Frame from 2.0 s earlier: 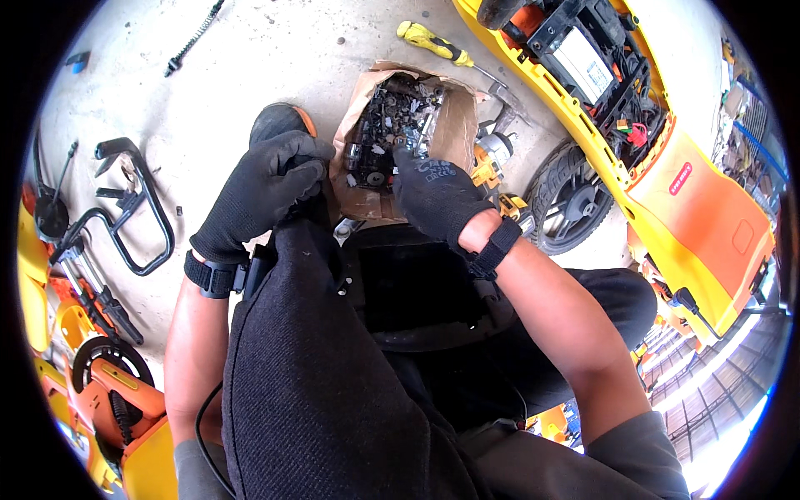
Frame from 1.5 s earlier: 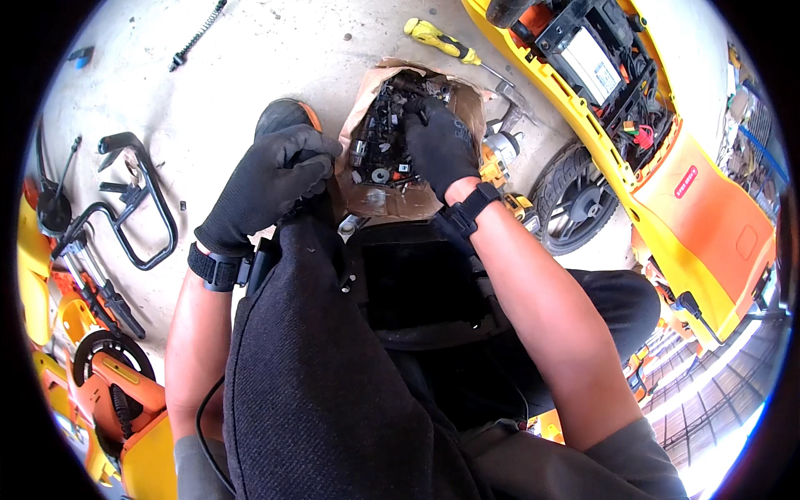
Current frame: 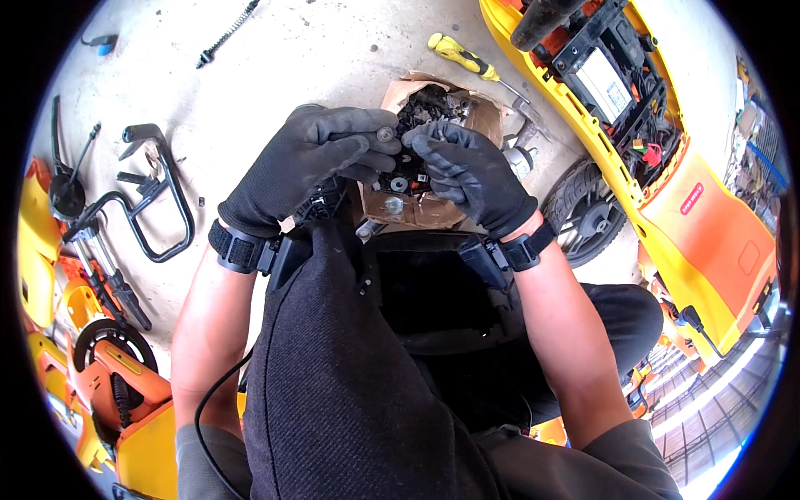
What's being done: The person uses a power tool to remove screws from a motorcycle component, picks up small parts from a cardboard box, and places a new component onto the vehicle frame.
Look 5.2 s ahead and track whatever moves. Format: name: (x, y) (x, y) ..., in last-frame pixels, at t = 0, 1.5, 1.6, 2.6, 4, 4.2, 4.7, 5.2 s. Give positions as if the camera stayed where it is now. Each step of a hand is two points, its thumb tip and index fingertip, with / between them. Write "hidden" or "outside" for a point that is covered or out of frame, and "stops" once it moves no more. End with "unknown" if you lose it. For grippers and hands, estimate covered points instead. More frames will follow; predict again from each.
yellow DeWalt impact driver: (516, 165) (516, 165) (516, 165) (516, 165) (475, 171) (492, 189) (503, 203) (646, 280)
metal screwdriver bit: hidden (698, 309) (698, 309) (669, 284) hidden hidden hidden hidden
small metal screw: (386, 132) hidden hidden (664, 267) hidden hidden hidden hidden
left hand: (364, 138)/(389, 123) (725, 338)/(725, 283) (719, 327)/(717, 277) (665, 280)/(667, 250) (556, 145)/(559, 123) (531, 126)/(536, 106) (536, 161)/(540, 149) (578, 163)/(584, 153)
right hand: (428, 137)/(409, 137) (688, 329)/(691, 298) (685, 330)/(689, 300) (673, 299)/(679, 290) (476, 186)/(496, 168) (488, 210)/(508, 179) (499, 216)/(520, 191) (639, 304)/(657, 273)

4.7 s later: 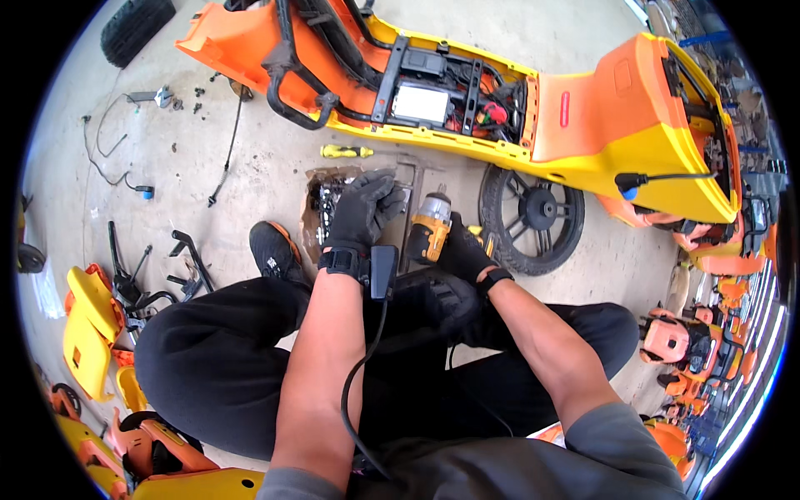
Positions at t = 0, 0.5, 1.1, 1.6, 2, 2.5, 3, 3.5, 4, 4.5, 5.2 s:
yellow DeWalt impact driver: (440, 235) (525, 187) (525, 238) (520, 244) (510, 247) (473, 254) (506, 250) (534, 237) (537, 244) (528, 243) (498, 230)
metal screwdriver bit: hidden hidden hidden hidden (461, 164) (443, 159) (463, 148) (492, 138) (490, 146) (492, 152) hidden
left hand: (385, 177)/(391, 170) (391, 156)/(398, 149) (440, 131)/(448, 120) (441, 127)/(450, 118) (436, 134)/(447, 125) (437, 142)/(448, 131) (446, 128)/(452, 114) (469, 120)/(468, 102) (469, 121)/(471, 109) (479, 135)/(486, 120) (448, 154)/(452, 140)
right hand: (434, 243)/(436, 215) (495, 197)/(500, 167) (507, 249)/(494, 216) (501, 258)/(492, 220) (483, 261)/(487, 230) (458, 282)/(468, 228) (474, 269)/(486, 227) (518, 256)/(501, 212) (510, 262)/(522, 209) (506, 259)/(514, 207) (477, 239)/(481, 216)

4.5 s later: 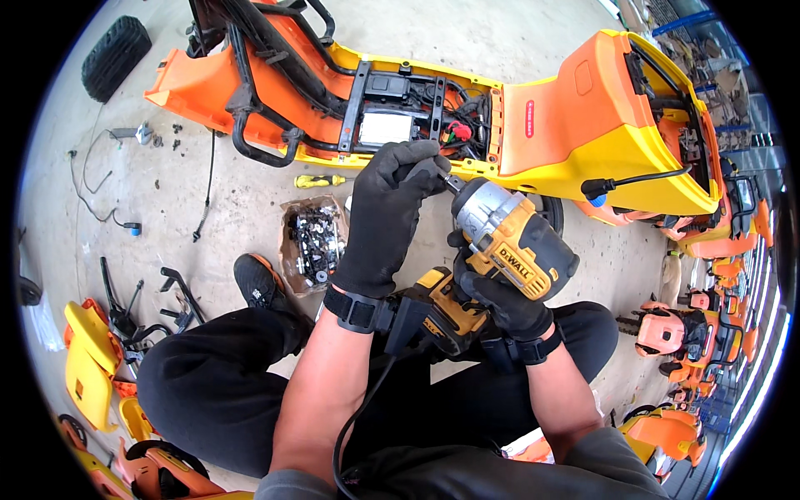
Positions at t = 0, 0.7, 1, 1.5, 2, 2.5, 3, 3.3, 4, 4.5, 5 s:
yellow DeWalt impact driver: (491, 262) (464, 250) (454, 227) (448, 152) (444, 150) (441, 149) (445, 144) (438, 153) (434, 137) (421, 133) (418, 130)
left hand: (429, 165)/(436, 148) (408, 182)/(412, 167) (400, 178)/(401, 170) (397, 149)/(400, 146) (398, 157)/(402, 147) (400, 157)/(404, 147) (401, 162)/(400, 146) (403, 160)/(402, 149) (394, 153)/(392, 149) stops
right hand: (468, 281)/(473, 230) (441, 263)/(445, 239) (432, 231)/(435, 217) (426, 160)/(422, 153) (428, 156)/(424, 149) (430, 158)/(422, 146) (432, 149)/(432, 145) (424, 160)/(422, 154) (426, 144)/(423, 139) (412, 146)/(406, 140) (407, 142)/(408, 142)

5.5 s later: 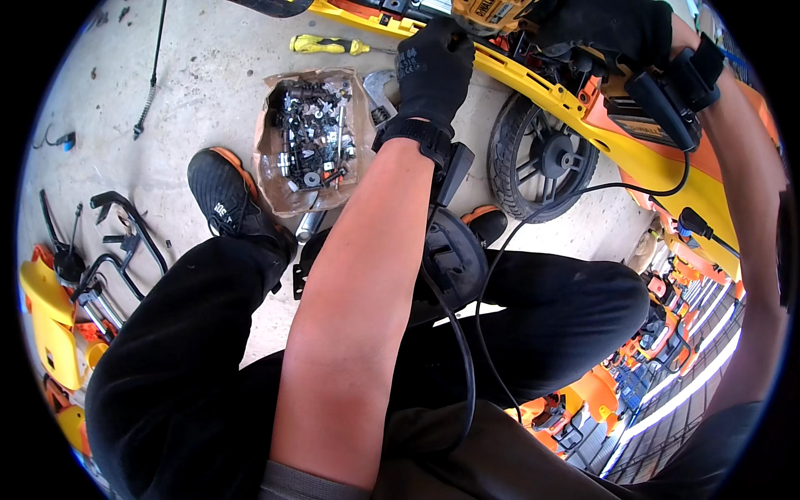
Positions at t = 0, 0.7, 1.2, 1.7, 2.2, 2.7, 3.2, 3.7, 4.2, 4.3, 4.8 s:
yellow DeWalt impact driver: (550, 31) (556, 29) (529, 49) (418, 44) (385, 14) outside (390, 15) (392, 4) (411, 4) (414, 5) (451, 14)
left hand: (468, 38)/(462, 31) (474, 44)/(458, 30) (452, 63)/(464, 54) (461, 154)/(471, 101) (377, 105)/(387, 76) (389, 40)/(395, 17) (408, 44)/(406, 38) (414, 34)/(406, 32) (436, 38)/(419, 31) (439, 38)/(423, 31) (454, 37)/(445, 41)
right hand: (543, 46)/(524, 37) (548, 51)/(535, 50) (496, 64)/(488, 64) (388, 14)/(392, 23) outside/(390, 18) (476, 11)/(425, 0) (422, 40)/(401, 36) (433, 59)/(420, 60) (444, 44)/(426, 23) (445, 39)/(430, 18) (507, 42)/(473, 1)

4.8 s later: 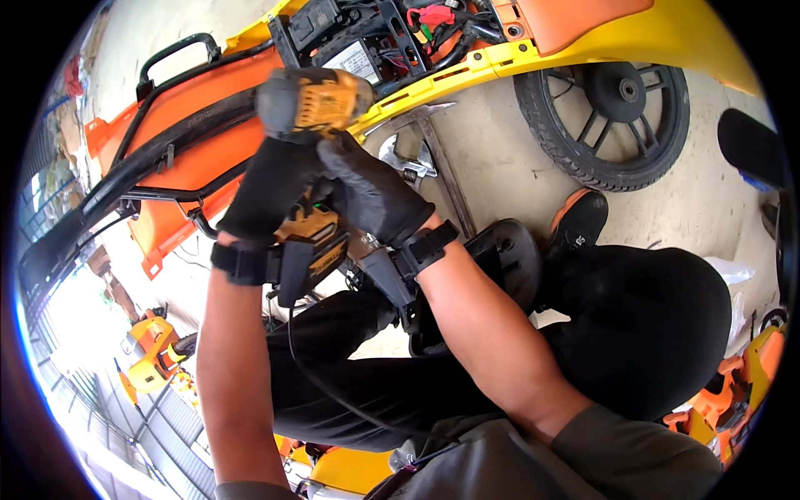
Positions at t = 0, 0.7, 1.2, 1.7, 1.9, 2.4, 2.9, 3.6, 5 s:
yellow DeWalt impact driver: (310, 144) (280, 204) (294, 249) (311, 252) (314, 242) (307, 220) (322, 221) (313, 229) (313, 229)
metal screwdriver bit: hidden hidden hidden hidden hidden hidden hidden (414, 142) (442, 140)
left hand: (320, 160)/(324, 163) (309, 220)/(304, 207) (302, 273)/(296, 240) (313, 261)/(307, 243) (320, 246)/(313, 229) (312, 225)/(300, 218) (330, 225)/(310, 216) (372, 250)/(369, 241) (430, 168)/(431, 157)
right hand: (326, 143)/(301, 131) (460, 145)/(464, 149) (379, 113)/(387, 111) (330, 65)/(328, 45) (332, 61)/(332, 41) (331, 41)/(343, 32) (337, 47)/(347, 37) (421, 144)/(399, 137) (452, 141)/(442, 139)

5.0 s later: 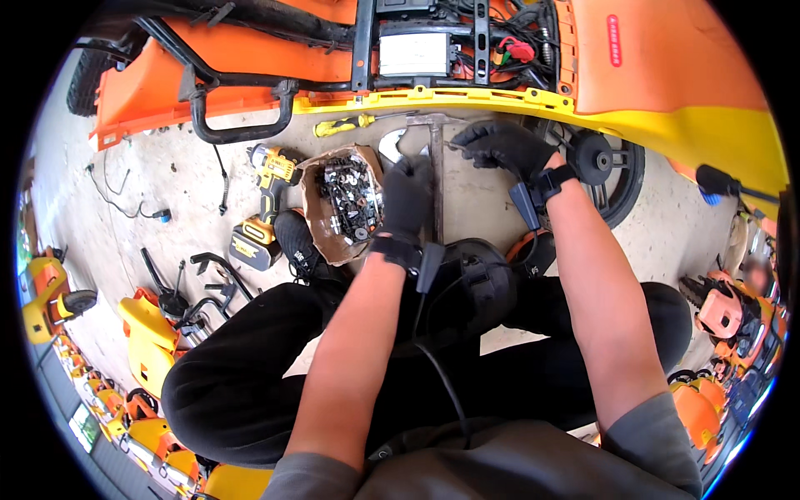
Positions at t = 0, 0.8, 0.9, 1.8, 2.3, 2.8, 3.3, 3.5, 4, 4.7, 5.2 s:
metal screwdriver bit: (455, 146) (442, 127) (461, 164) (460, 170) (470, 137) (453, 108) (442, 92) (439, 88) (430, 91) (428, 91) hidden
small metal screw: hidden hidden hidden (449, 151) (455, 135) (427, 109) (409, 93) (404, 89) (417, 90) (418, 89) hidden
left hand: (425, 170)/(426, 161) (427, 176)/(436, 161) (435, 183)/(446, 166) (434, 169)/(446, 129) (435, 147)/(443, 114) (377, 125)/(380, 112) (399, 94)/(395, 91) (397, 96)/(394, 88) (407, 93)/(406, 82) (413, 96)/(412, 86) (412, 94)/(414, 85)
right hand: (466, 150)/(453, 146) (471, 142)/(421, 115) (490, 161)/(437, 146) (492, 179)/(492, 156) (491, 141)/(500, 127) (501, 117)/(475, 109) (506, 104)/(491, 94) (464, 95)/(459, 88) (450, 90)/(448, 82) stops

